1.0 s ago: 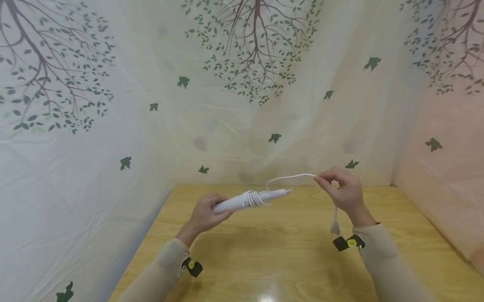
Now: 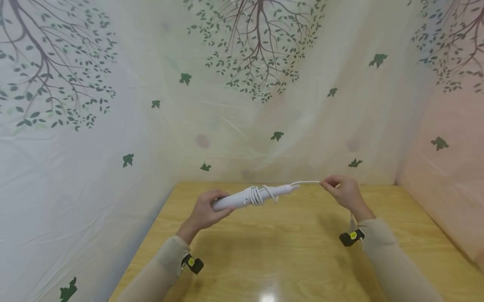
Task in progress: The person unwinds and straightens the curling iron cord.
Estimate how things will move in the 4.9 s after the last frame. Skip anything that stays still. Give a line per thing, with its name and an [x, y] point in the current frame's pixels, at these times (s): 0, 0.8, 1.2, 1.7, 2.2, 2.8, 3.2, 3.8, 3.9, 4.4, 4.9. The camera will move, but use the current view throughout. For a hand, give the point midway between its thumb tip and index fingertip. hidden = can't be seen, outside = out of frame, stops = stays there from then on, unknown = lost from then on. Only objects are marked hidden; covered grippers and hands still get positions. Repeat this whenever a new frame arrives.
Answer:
right hand: [322, 184] [312, 207] [298, 203] [265, 212] [254, 218] [251, 217] [253, 218] [262, 212] [265, 209] [283, 189] [306, 173]

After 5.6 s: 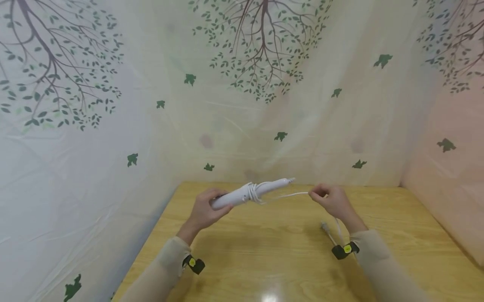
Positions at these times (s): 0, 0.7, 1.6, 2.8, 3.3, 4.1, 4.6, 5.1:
right hand: [310, 195] [303, 221] [318, 190] [342, 166] [327, 191] [314, 190] [296, 192] [282, 196]

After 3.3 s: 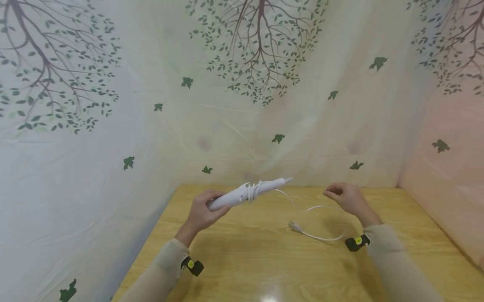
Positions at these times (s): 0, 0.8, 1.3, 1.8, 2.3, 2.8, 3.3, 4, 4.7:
right hand: [325, 193] [312, 192] [294, 194] [281, 199] [270, 202] [271, 195] [271, 194] [273, 200] [281, 218]

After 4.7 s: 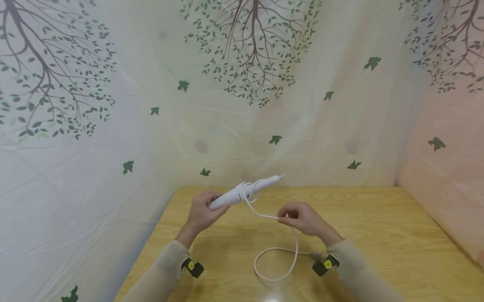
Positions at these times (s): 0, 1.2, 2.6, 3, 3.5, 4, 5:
white curling iron with cord: [244, 192] [248, 201] [248, 197] [247, 195] [245, 191] [246, 193] [252, 196]
right hand: [279, 219] [313, 166] [301, 217] [294, 229] [289, 253] [286, 227] [267, 206]

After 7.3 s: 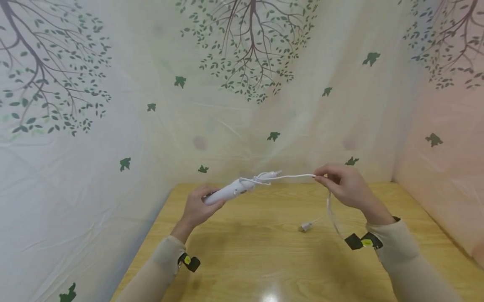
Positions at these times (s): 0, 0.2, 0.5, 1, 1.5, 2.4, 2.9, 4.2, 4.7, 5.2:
white curling iron with cord: [240, 186] [240, 189] [243, 192] [246, 197] [248, 200] [236, 184] [230, 185] [236, 207] [240, 203] [234, 190]
left hand: [224, 197] [224, 199] [225, 200] [227, 203] [228, 205] [219, 194] [215, 195] [219, 211] [220, 208] [215, 199]
right hand: [315, 179] [321, 173] [328, 159] [334, 152] [328, 169] [317, 201] [323, 195] [349, 160] [336, 183] [326, 204]

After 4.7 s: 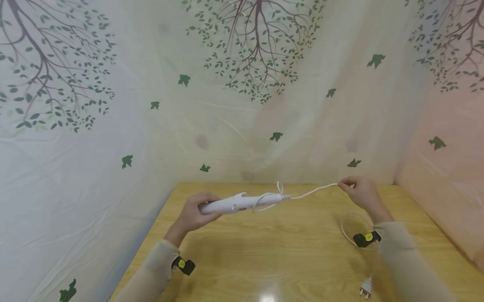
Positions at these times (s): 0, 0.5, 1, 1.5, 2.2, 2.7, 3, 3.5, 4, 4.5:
white curling iron with cord: [242, 203] [236, 190] [229, 180] [226, 183] [231, 198] [234, 213] [235, 217] [231, 202] [216, 187] [196, 194]
left hand: [222, 208] [218, 198] [215, 192] [211, 195] [214, 206] [215, 216] [216, 218] [212, 208] [199, 197] [180, 204]
right hand: [339, 184] [328, 205] [322, 227] [338, 213] [344, 180] [357, 156] [361, 163] [351, 189] [360, 195] [382, 192]

